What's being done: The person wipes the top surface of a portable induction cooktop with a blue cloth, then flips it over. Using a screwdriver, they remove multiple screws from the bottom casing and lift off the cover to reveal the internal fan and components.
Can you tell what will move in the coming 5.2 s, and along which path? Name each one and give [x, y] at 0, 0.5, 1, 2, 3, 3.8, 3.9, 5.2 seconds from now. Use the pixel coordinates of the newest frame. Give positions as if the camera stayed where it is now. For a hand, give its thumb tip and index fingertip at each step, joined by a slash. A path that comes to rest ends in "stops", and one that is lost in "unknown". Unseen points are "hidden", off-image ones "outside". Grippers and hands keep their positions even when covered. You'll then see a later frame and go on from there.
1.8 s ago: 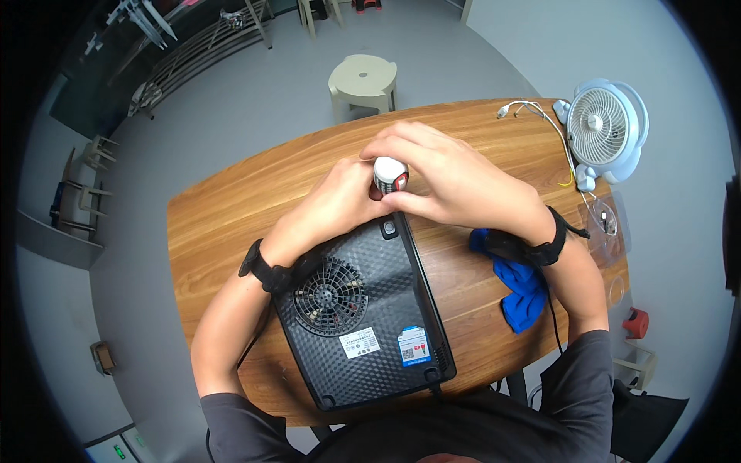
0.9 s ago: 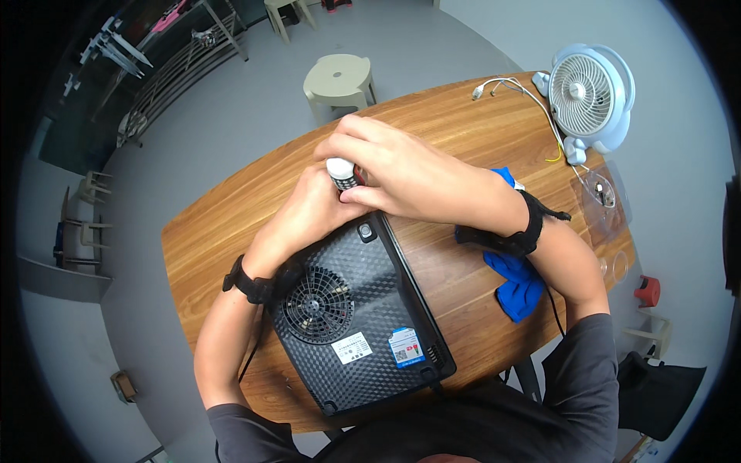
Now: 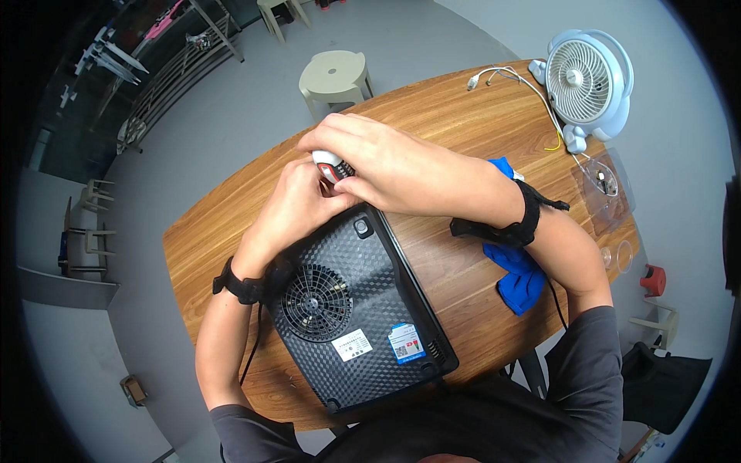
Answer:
red and black screwdriver with white cap: [335, 172] [336, 176] [341, 188] [348, 194] [346, 185] [249, 295] [246, 299] [198, 285]
left hand: [356, 192]/[338, 187] [358, 194]/[337, 188] [362, 210]/[352, 198] [352, 204]/[350, 201] [357, 203]/[360, 194] [273, 351]/[268, 344] [275, 354]/[271, 347] [235, 292]/[231, 269]
right hand: [340, 178]/[310, 148] [343, 181]/[311, 153] [351, 197]/[318, 173] [351, 198]/[327, 180] [352, 186]/[320, 164] [259, 287]/[222, 275] [256, 292]/[220, 280] [207, 288]/[176, 272]

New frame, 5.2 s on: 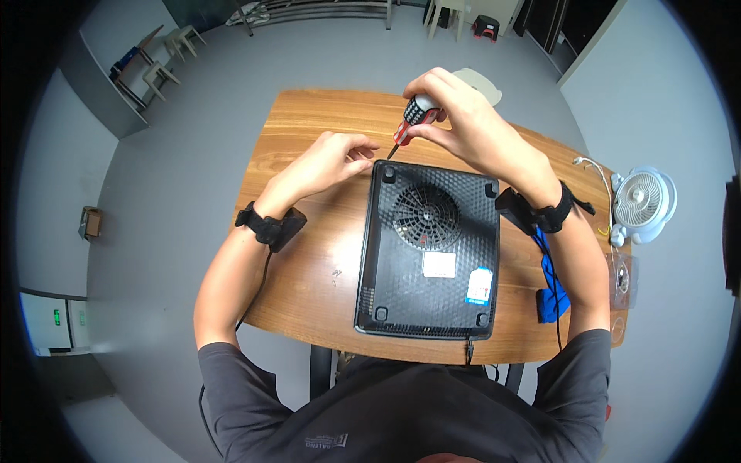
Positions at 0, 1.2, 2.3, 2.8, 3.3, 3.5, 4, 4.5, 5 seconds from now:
red and black screwdriver with white cap: [412, 120] [396, 130] [394, 137] [395, 131] stops
left hand: [370, 164]/[376, 148] [390, 153]/[390, 151] [393, 160]/[388, 151] [397, 157]/[392, 145] [397, 156]/[392, 142] [398, 156]/[393, 141] [396, 154]/[390, 143] [395, 156]/[391, 143] [399, 159]/[393, 140]
right hand: [412, 129]/[409, 97] [393, 137]/[387, 105] [386, 143]/[388, 121] [393, 134]/[394, 114] [398, 138]/[411, 118] [402, 140]/[398, 117] [398, 139]/[390, 112] stops

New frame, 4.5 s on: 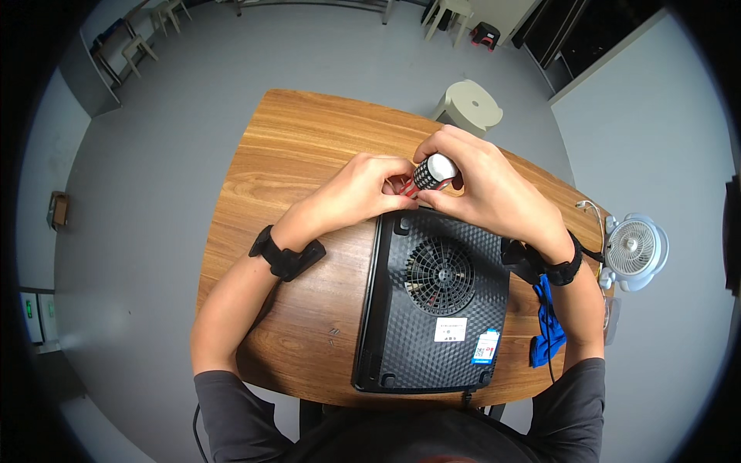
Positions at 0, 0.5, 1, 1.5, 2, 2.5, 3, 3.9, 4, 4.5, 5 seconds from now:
left hand: [413, 203]/[408, 185] [416, 206]/[410, 180] [418, 206]/[414, 184] [415, 201]/[404, 185] [413, 204]/[404, 185] [413, 205]/[397, 189] [414, 203]/[407, 183] [410, 200]/[396, 179] [410, 201]/[396, 179] [395, 204]/[390, 194] [381, 187]/[387, 194]
right hand: [430, 194]/[426, 158] [434, 191]/[426, 160] [429, 198]/[425, 163] [426, 199]/[431, 167] [427, 195]/[433, 161] [422, 197]/[415, 174] [423, 186]/[422, 158] [414, 185]/[430, 157] [414, 184]/[431, 158] [414, 188]/[430, 161] [412, 198]/[422, 164]

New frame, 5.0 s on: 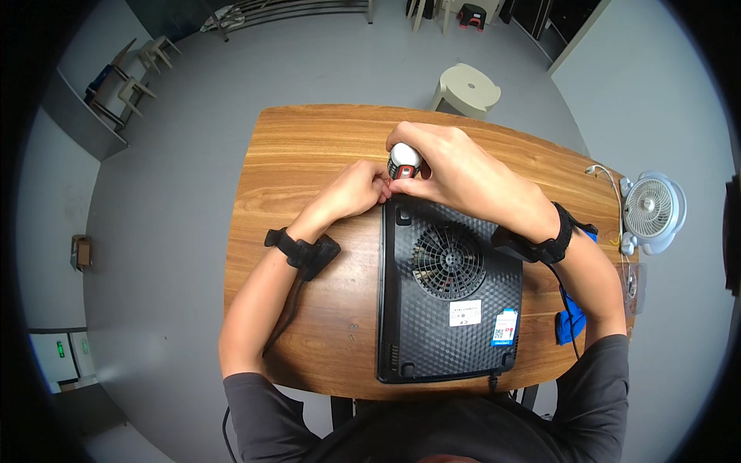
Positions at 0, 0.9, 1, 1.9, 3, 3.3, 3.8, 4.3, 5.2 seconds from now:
red and black screwdriver with white cap: [402, 168] [400, 168] [402, 169] [406, 166] [411, 171] [406, 174] [408, 175] [405, 173] [407, 182]
right hand: [398, 187]/[403, 152] [402, 184]/[409, 157] [402, 184]/[410, 158] [403, 184]/[409, 152] [402, 193]/[416, 154] [405, 194]/[417, 161] [413, 186]/[416, 165] [410, 184]/[407, 153] [423, 194]/[414, 170]

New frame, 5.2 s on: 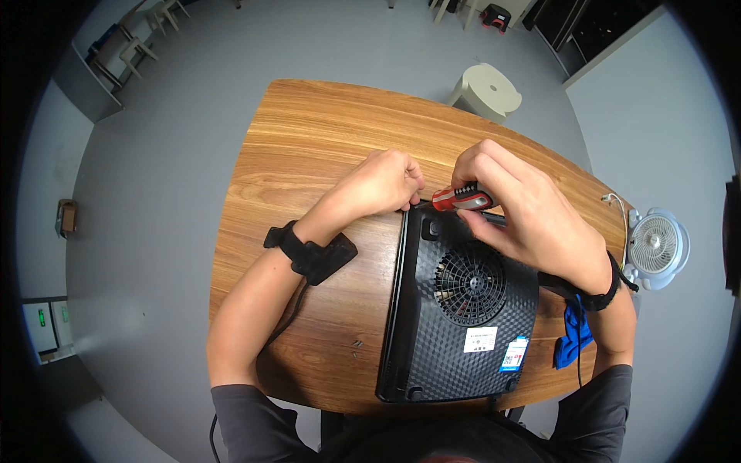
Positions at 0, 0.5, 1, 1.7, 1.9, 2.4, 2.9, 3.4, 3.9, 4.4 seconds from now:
red and black screwdriver with white cap: [456, 199] [454, 199] [454, 194] [453, 192] [454, 188] [462, 191] [461, 192] [442, 205] [455, 186] [454, 183]
left hand: [411, 183]/[416, 190] [415, 185]/[413, 197] [415, 183]/[413, 198] [409, 170]/[412, 186] [409, 168]/[413, 186] [412, 172]/[414, 191] [411, 176]/[414, 193] [415, 178]/[411, 192] [431, 209]/[426, 197] [441, 218]/[427, 196]
right hand: [471, 216]/[468, 188] [464, 214]/[462, 185] [461, 210]/[463, 179] [457, 210]/[463, 179] [458, 208]/[465, 176] [466, 205]/[469, 174] [465, 211]/[470, 178] [443, 216]/[443, 189] [451, 206]/[460, 164] [454, 200]/[465, 163]

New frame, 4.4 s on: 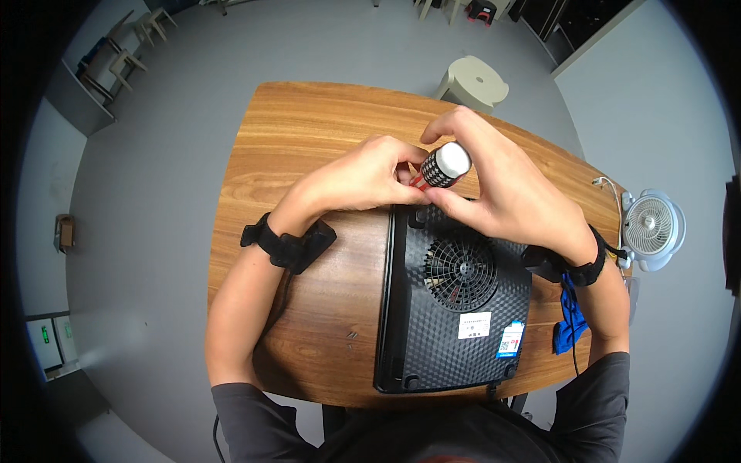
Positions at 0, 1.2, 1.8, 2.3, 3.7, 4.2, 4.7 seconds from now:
left hand: [426, 205]/[412, 186] [431, 200]/[419, 178] [424, 191]/[412, 178] [431, 202]/[414, 184] [422, 195]/[422, 176] [396, 177]/[404, 174] [395, 179]/[406, 180]

